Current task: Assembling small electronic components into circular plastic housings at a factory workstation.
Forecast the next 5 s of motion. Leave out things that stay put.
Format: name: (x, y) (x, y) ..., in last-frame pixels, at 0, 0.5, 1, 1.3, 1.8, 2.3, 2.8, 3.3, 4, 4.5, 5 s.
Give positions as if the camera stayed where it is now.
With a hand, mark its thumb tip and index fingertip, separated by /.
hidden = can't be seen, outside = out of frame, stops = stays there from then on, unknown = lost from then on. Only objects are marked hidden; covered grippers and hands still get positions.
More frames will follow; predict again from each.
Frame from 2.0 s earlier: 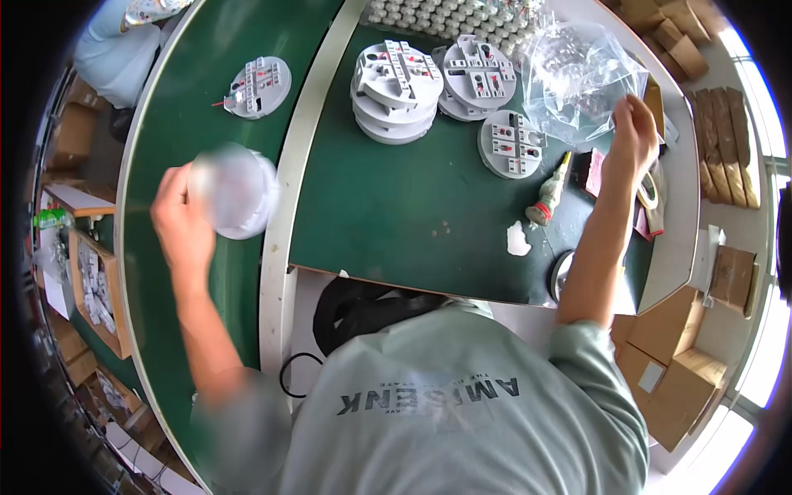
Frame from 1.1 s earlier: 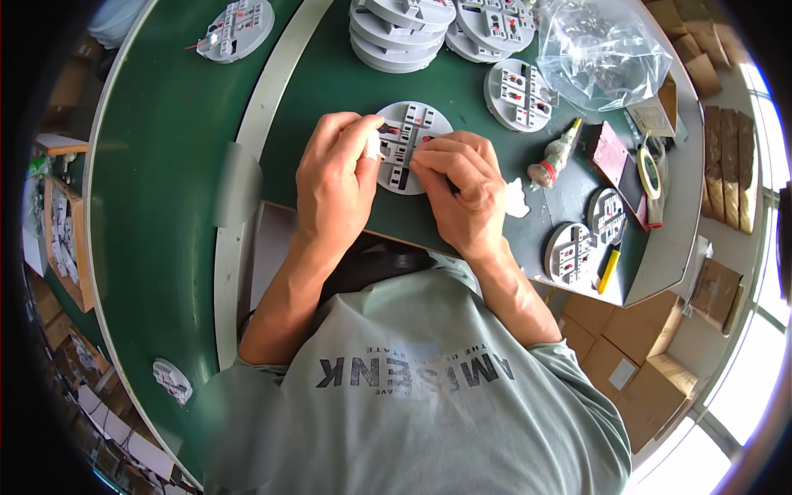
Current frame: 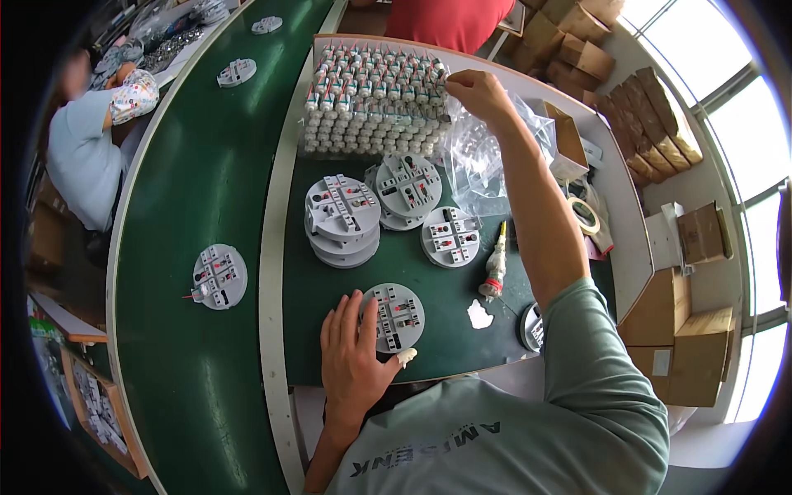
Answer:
round gray plastic housing: (390, 318) (385, 319) (378, 303) (374, 303) (374, 300) (375, 289) (379, 281) (410, 282) (410, 262) (412, 253) (427, 243)
taped electric screwdriver with yellow end: (496, 264) (496, 264) (496, 264) (496, 264) (496, 264) (496, 264) (496, 264) (511, 257) (468, 278) (464, 262) (501, 228)
small component with red and black wires: hidden (468, 187) (410, 293) (407, 298) (400, 297) (389, 313) (406, 301) stops
left hand: (405, 355)/(371, 301) (400, 352)/(365, 301) (389, 335)/(350, 281) (380, 339)/(342, 280) (377, 340)/(331, 270) (363, 326)/(333, 267) (383, 333)/(341, 268) (402, 325)/(397, 243) (396, 297)/(390, 228) (395, 296)/(391, 224) (410, 282)/(404, 217)
right hand: (452, 84)/(454, 75) (463, 206)/(458, 184) (428, 312)/(424, 285) (426, 301)/(427, 281) (404, 301)/(400, 282) (372, 322)/(362, 315) (472, 249)/(485, 216) (498, 271)/(509, 237) (420, 293)/(433, 256) (427, 268)/(442, 238) (504, 237)/(516, 211)

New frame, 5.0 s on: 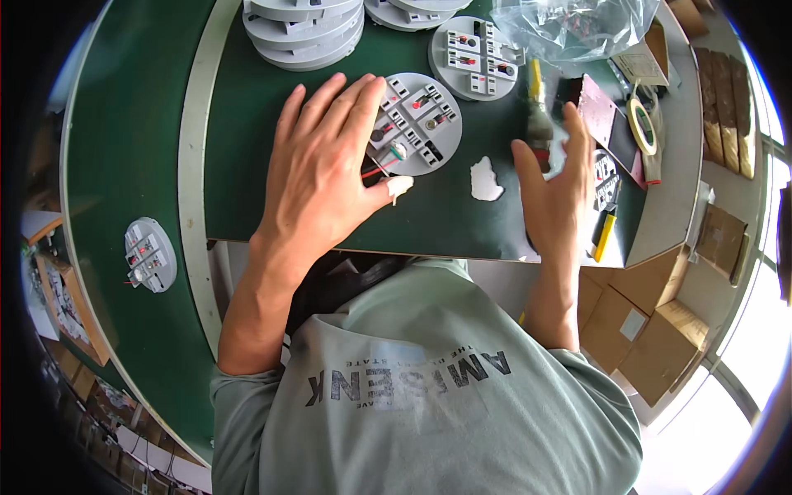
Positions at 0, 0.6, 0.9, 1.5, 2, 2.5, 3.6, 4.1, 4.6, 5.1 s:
round gray plastic housing: (412, 124) (419, 112) (413, 106) (416, 99) (420, 97) (364, 72) (337, 63) (333, 70) stops
taped electric screwdriver with yellow end: (538, 121) (531, 92) stops
left hand: (381, 172)/(378, 80) (427, 125)/(426, 105) (420, 119)/(421, 106) (421, 102)/(434, 85) (392, 144)/(394, 90) (329, 68)/(334, 92) (291, 52)/(320, 85) (280, 68)/(309, 76) (273, 73)/(304, 72) (274, 71)/(304, 71)
right hand: (539, 141)/(570, 112) (463, 156)/(476, 93) (415, 166)/(453, 69) (410, 163)/(454, 52) (411, 163)/(461, 51) (607, 11)/(608, 1) outside outside stops

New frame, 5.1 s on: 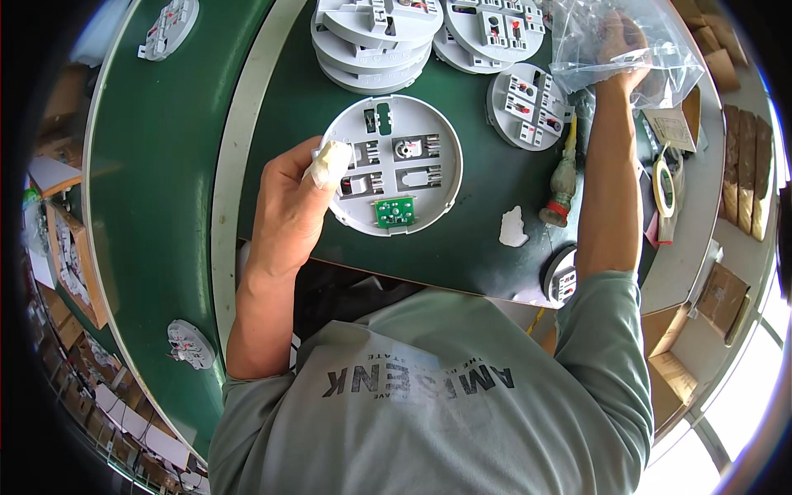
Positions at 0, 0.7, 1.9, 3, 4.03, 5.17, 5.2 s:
round gray plastic housing: (391, 165) (383, 158) (183, 218) stops
round gray plastic housing: (170, 27) (170, 27) (181, 49) (430, 130) (448, 123) (419, 125) (420, 125)
left hand: (333, 158)/(359, 149) (320, 145)/(353, 144) (151, 71)/(147, 76) (381, 138)/(360, 156) (420, 197)/(395, 105) (401, 170)/(394, 87) (402, 170)/(396, 87)
right hand: (611, 15)/(610, 17) (605, 13)/(606, 9) (599, 26)/(602, 25) (438, 166)/(436, 153) (559, 51)/(578, 25) (406, 157)/(401, 141) (409, 157)/(404, 138)

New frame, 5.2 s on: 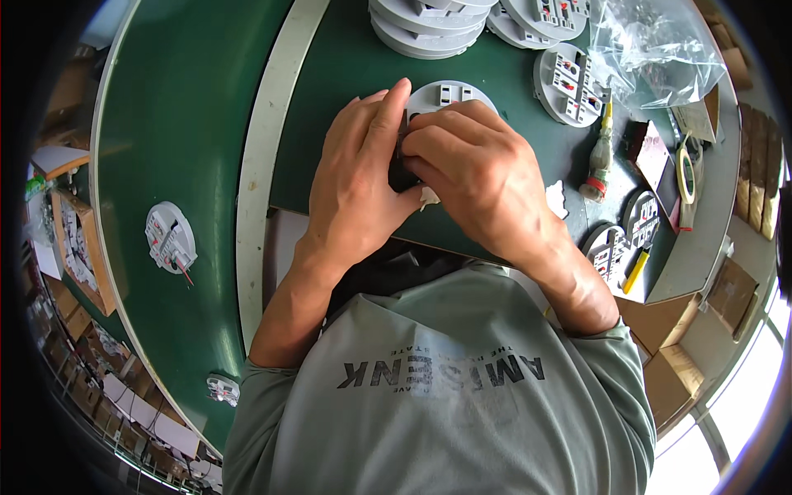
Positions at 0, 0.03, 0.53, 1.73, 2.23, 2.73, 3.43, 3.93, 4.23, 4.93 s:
round gray plastic housing: (449, 130) (450, 130) (455, 132) (441, 117) (454, 111) (457, 99) (450, 89) (448, 82) (451, 83) (446, 97)
taped electric screwdriver with yellow end: (600, 155) (600, 155) (606, 144) (545, 137) (576, 129) (600, 134) stops
small component with red and black wires: hidden hidden (426, 148) (420, 122) (420, 122) (420, 122) (420, 122) (420, 122) (420, 122) hidden
left hand: (422, 179)/(414, 82) (423, 179)/(415, 82) (423, 168)/(421, 125) (411, 168)/(402, 82) (422, 156)/(416, 75) (465, 119)/(468, 100) (458, 104)/(464, 91) (458, 97)/(466, 84) (402, 82)/(395, 47) (422, 77)/(416, 79)
right hand: (428, 166)/(423, 147) (433, 166)/(427, 144) (593, 146)/(627, 132) (495, 139)/(542, 109) (519, 121)/(554, 93) (579, 143)/(627, 109) (445, 135)/(490, 33) (442, 130)/(487, 27) (447, 135)/(487, 29) (663, 66)/(661, 57)

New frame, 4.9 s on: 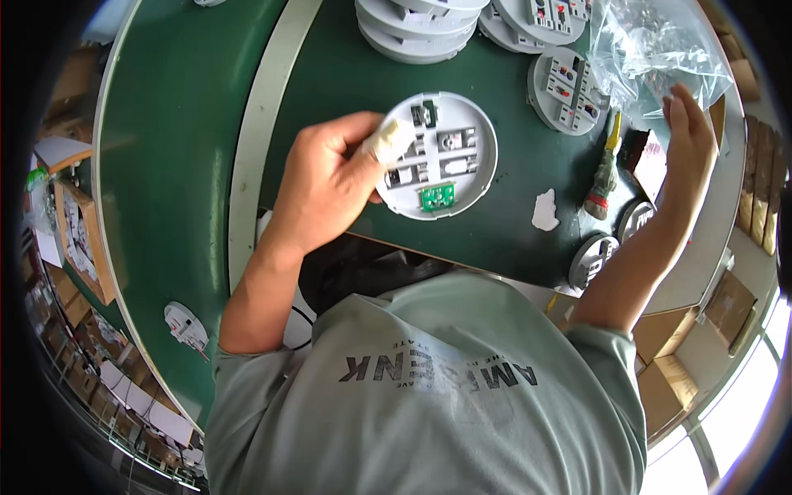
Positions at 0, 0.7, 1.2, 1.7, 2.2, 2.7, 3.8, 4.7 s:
round gray plastic housing: (434, 156) (417, 147) (411, 142) (414, 142) (408, 143) (409, 131) (173, 206) (173, 206)
round gray plastic housing: outside outside outside outside outside outside outside (433, 135)
left hand: (406, 146)/(400, 139) (383, 121)/(392, 133) (367, 124)/(378, 136) (370, 126)/(378, 138) (373, 119)/(386, 133) (383, 114)/(395, 132) (189, 95)/(160, 84) (378, 131)/(395, 100)
right hand: (676, 99)/(674, 85) outside outside outside outside outside (659, 49)/(658, 41) (458, 159)/(462, 146)

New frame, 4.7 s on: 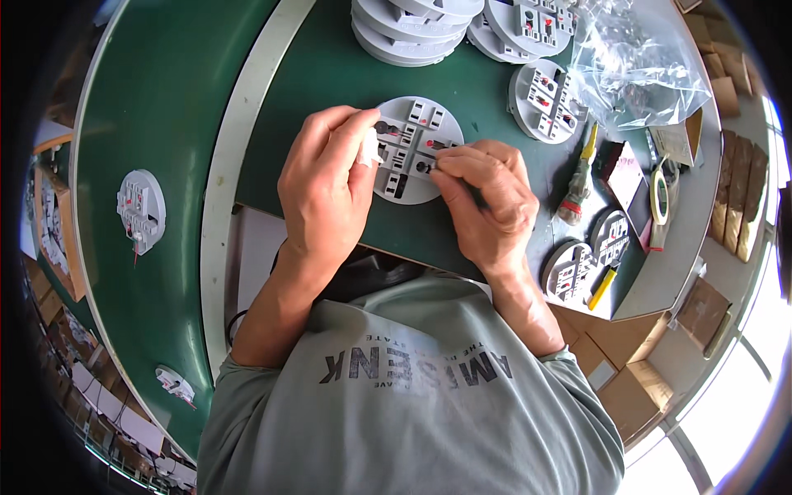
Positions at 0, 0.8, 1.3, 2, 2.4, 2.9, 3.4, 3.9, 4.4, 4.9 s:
round gray plastic housing: (412, 148) (409, 167) (418, 163) (429, 157) (430, 156) (423, 155) (427, 149) (423, 146) (438, 138) (423, 133)
taped electric screwdriver with yellow end: (579, 181) (579, 181) (579, 181) (579, 181) (579, 181) (593, 168) (433, 212) (507, 193) (568, 172) (570, 159)
small component with red and black wires: hidden hidden (557, 113) (386, 180) (386, 172) (400, 157) (400, 157) (400, 157) (400, 157) hidden
left hand: (351, 144)/(372, 110) (401, 197)/(387, 118) (396, 220)/(394, 114) (391, 200)/(399, 99) (395, 197)/(404, 104) (395, 204)/(392, 101) (398, 197)/(396, 101) (388, 190)/(397, 100) (405, 170)/(412, 90) (423, 150)/(436, 137)
right hand: (438, 176)/(442, 163) outside (555, 126)/(576, 85) (411, 194)/(394, 178) (410, 190)/(397, 173) (577, 187)/(595, 180) (387, 185)/(390, 157) (452, 179)/(494, 156) (515, 162)/(555, 137) (458, 174)/(497, 118)

